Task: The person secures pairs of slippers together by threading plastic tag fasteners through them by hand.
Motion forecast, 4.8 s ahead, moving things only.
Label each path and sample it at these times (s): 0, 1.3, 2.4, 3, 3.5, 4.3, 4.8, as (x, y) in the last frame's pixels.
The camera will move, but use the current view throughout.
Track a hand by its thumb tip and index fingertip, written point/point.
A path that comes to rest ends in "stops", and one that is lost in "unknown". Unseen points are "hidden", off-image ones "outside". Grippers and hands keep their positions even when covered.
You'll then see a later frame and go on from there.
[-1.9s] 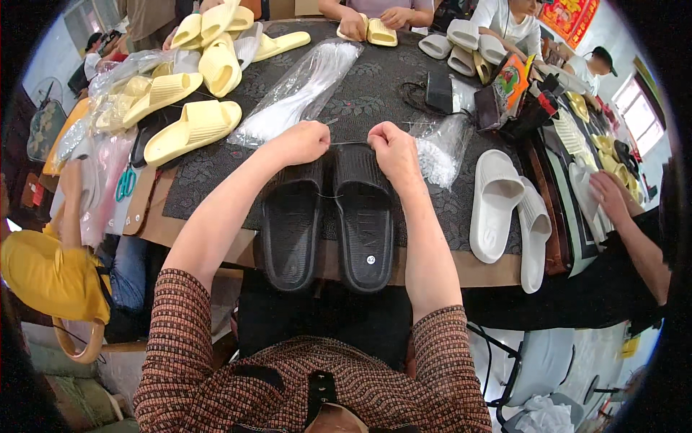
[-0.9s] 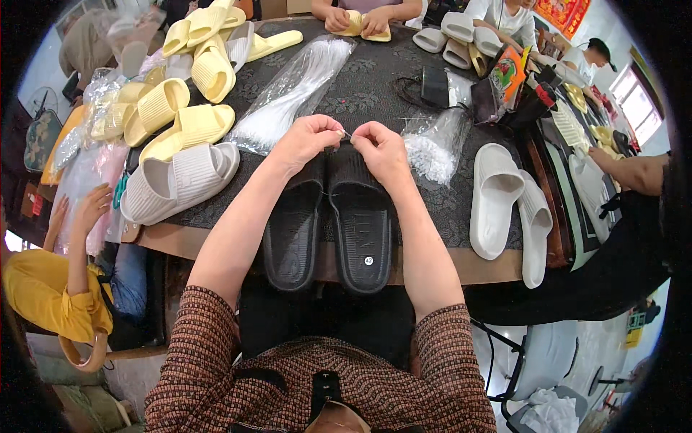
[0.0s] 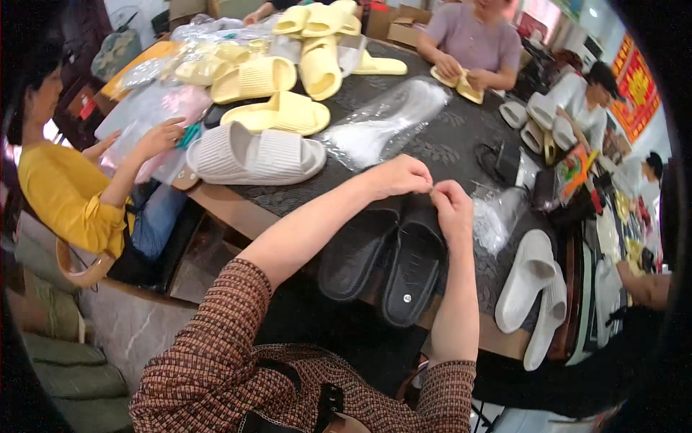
black slipper (left foot): (360, 247) (360, 247) (553, 262) (546, 296) stops
black slipper with size sticker: (416, 262) (412, 261) (585, 260) (576, 306) stops
light grey slipper (left foot): (238, 155) (238, 155) (239, 154) (276, 170) (306, 192) (357, 204) (357, 218)
light grey slipper (right foot): (279, 158) (279, 158) (282, 155) (340, 184) (387, 227) (430, 254) (418, 253)
thin clear plastic tag fastener: (432, 188) (401, 187) hidden hidden hidden hidden hidden
left hand: (426, 189)/(427, 190) (196, 159)/(192, 143) (193, 156)/(197, 162) (213, 184)/(227, 176) (243, 193)/(253, 190) (344, 128)/(346, 121) (377, 304)/(400, 279)
right hand: (435, 192)/(435, 193) (407, 252)/(408, 227) (579, 262)/(580, 256) (447, 235)/(442, 216) (443, 245)/(431, 237) (484, 163)/(483, 150) (474, 241)/(477, 233)

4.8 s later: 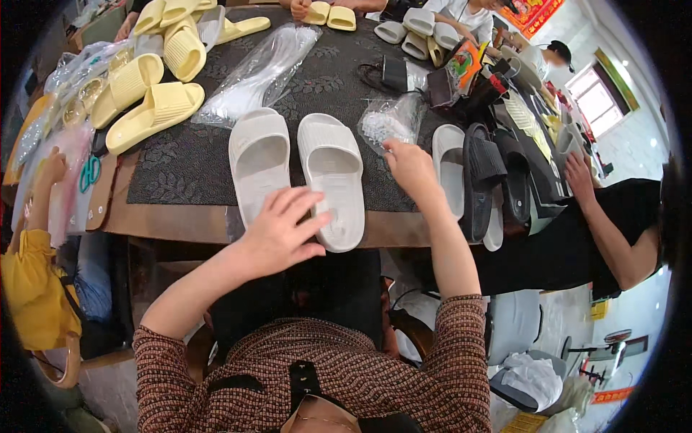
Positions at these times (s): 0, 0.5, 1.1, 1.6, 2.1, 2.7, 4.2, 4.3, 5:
light grey slipper (left foot): (261, 171) (261, 171) (261, 171) (261, 171) (261, 171) (261, 171) (273, 179) (273, 179) (267, 175)
thin clear plastic tag fastener: hidden (383, 143) (294, 231) (307, 213) (287, 254) (280, 226) (315, 118) (314, 117) (318, 96)
left hand: (317, 246)/(327, 212) (323, 246)/(327, 223) (322, 227)/(328, 208) (235, 200)/(249, 202) (241, 212)/(242, 206) (253, 203)/(262, 197) (314, 170)/(288, 138) (314, 170)/(288, 138) (298, 158)/(290, 144)
right hand: (387, 154)/(388, 146) (387, 152)/(389, 148) (310, 246)/(303, 237) (351, 209)/(346, 201) (335, 245)/(330, 238) (316, 224)/(306, 220) (322, 105)/(321, 103) (320, 104)/(320, 100) (319, 86)/(318, 91)

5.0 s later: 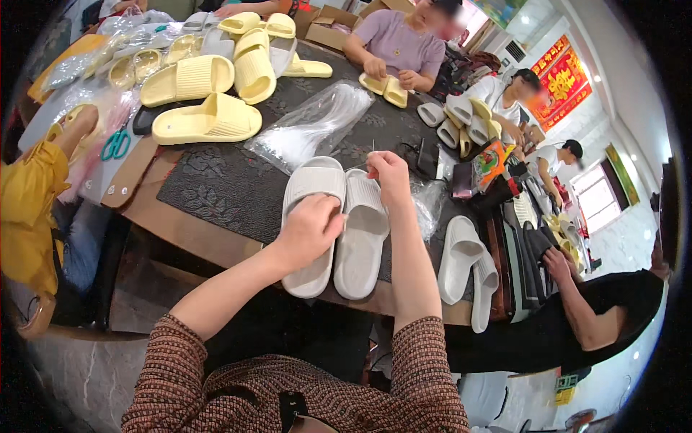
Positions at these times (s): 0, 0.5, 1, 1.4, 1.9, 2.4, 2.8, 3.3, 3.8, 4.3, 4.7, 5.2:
light grey slipper (left foot): (311, 227) (323, 231) (323, 231) (323, 231) (323, 231) (323, 231) (323, 231) (323, 231) (323, 231) (323, 231) (329, 239) (480, 248)
light grey slipper (right foot): (362, 234) (362, 234) (362, 234) (362, 234) (362, 234) (362, 234) (362, 234) (362, 234) (362, 234) (362, 234) (376, 247) (505, 259)
thin clear plastic tag fastener: (370, 168) (373, 183) (370, 173) (366, 176) (364, 177) (365, 179) (366, 182) (367, 177) (366, 179) (365, 171) hidden hidden
left hand: (342, 220)/(338, 205) (365, 179)/(363, 178) (359, 166)/(362, 171) (358, 168)/(362, 174) (359, 171)/(362, 175) (360, 173)/(361, 176) (358, 178)/(360, 181) (362, 174)/(363, 175) (362, 175)/(361, 176) (314, 134)/(315, 126) (283, 148)/(285, 142) (295, 152)/(299, 148)
right hand: (369, 156)/(367, 160) (383, 175)/(383, 169) (374, 180)/(373, 175) (366, 182)/(365, 180) (365, 183)/(362, 184) (366, 182)/(364, 181) (368, 183)/(367, 184) (367, 180)/(366, 179) (367, 182)/(365, 181) (350, 238)/(350, 218) (350, 235)/(354, 230) (506, 245)/(507, 243)

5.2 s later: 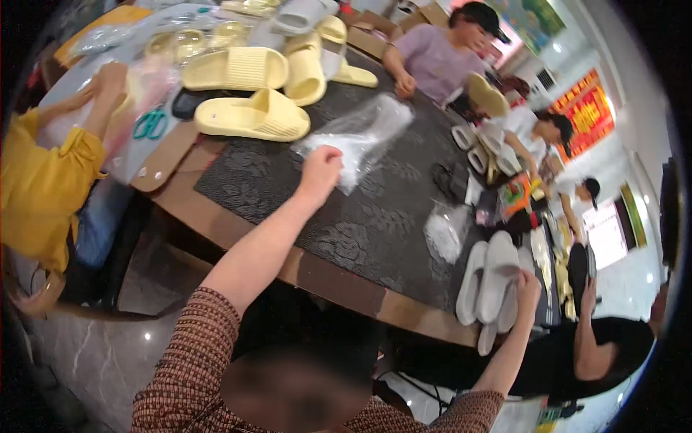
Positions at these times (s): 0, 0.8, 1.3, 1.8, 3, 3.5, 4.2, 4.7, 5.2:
light grey slipper (left foot): (496, 274) (476, 258) (548, 293) stops
light grey slipper (right foot): (517, 287) (570, 304) stops
yellow slipper (left foot): hidden (195, 146) (211, 148) (274, 191) (285, 195) (344, 232) stops
yellow slipper (right foot): hidden (254, 154) (256, 164) (323, 227) (450, 303) (393, 247) stops
left hand: (338, 160)/(343, 157) (291, 195)/(292, 165) (213, 145)/(188, 114) (262, 170)/(243, 130) (274, 163)/(300, 124) (368, 255)/(396, 235) (377, 258)/(384, 244) (376, 255)/(382, 244) unknown
right hand: (520, 273)/(521, 271) (470, 283)/(470, 272) (444, 286)/(443, 277) (379, 284)/(384, 253) (493, 256)/(486, 249) (433, 226)/(436, 220) (432, 244)/(433, 244) stops

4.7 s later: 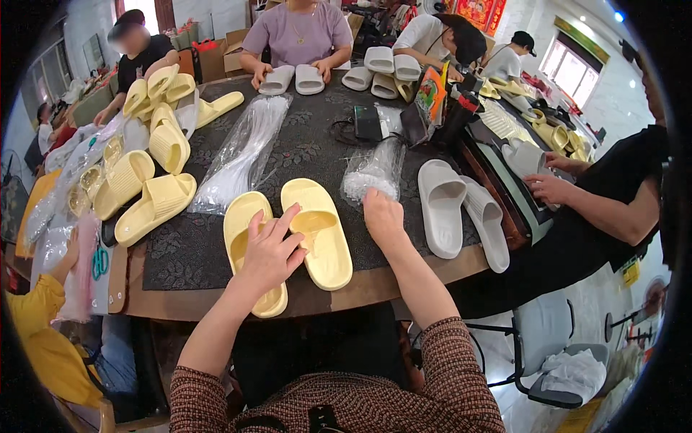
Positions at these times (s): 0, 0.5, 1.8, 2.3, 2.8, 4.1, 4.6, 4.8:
thin clear plastic tag fastener: hidden hidden hidden (359, 193) (310, 257) (301, 302) (289, 330) (287, 331)
right hand: (372, 200)/(373, 201) (375, 200)/(375, 201) (371, 199)/(373, 199) (358, 197)/(364, 198) (317, 263)/(322, 255) (342, 286)/(338, 279) (326, 316)/(322, 311) (321, 320)/(319, 315)

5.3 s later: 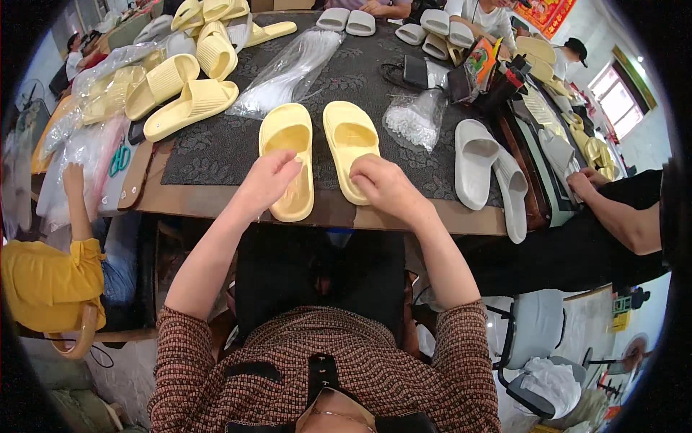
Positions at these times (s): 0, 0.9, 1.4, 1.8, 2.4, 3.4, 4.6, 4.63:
yellow slipper (left foot): (287, 161) (294, 164) (296, 164) (297, 164) (294, 164) (301, 157) stops
thin clear plastic tag fastener: (328, 184) (356, 131) (353, 95) (336, 97) (327, 87) (345, 102) stops
left hand: (299, 162)/(297, 158) (338, 157)/(313, 141) (333, 154)/(313, 139) (337, 154)/(316, 137) (334, 156)/(315, 145) (32, 205)/(215, 370) (334, 105)/(336, 104) (333, 103)/(335, 102)
right hand: (358, 178)/(357, 174) (374, 141)/(372, 135) (351, 101)/(357, 94) (342, 101)/(337, 93) (334, 89)/(330, 89) (348, 108)/(344, 106) (352, 106)/(347, 103) (354, 105)/(349, 101)

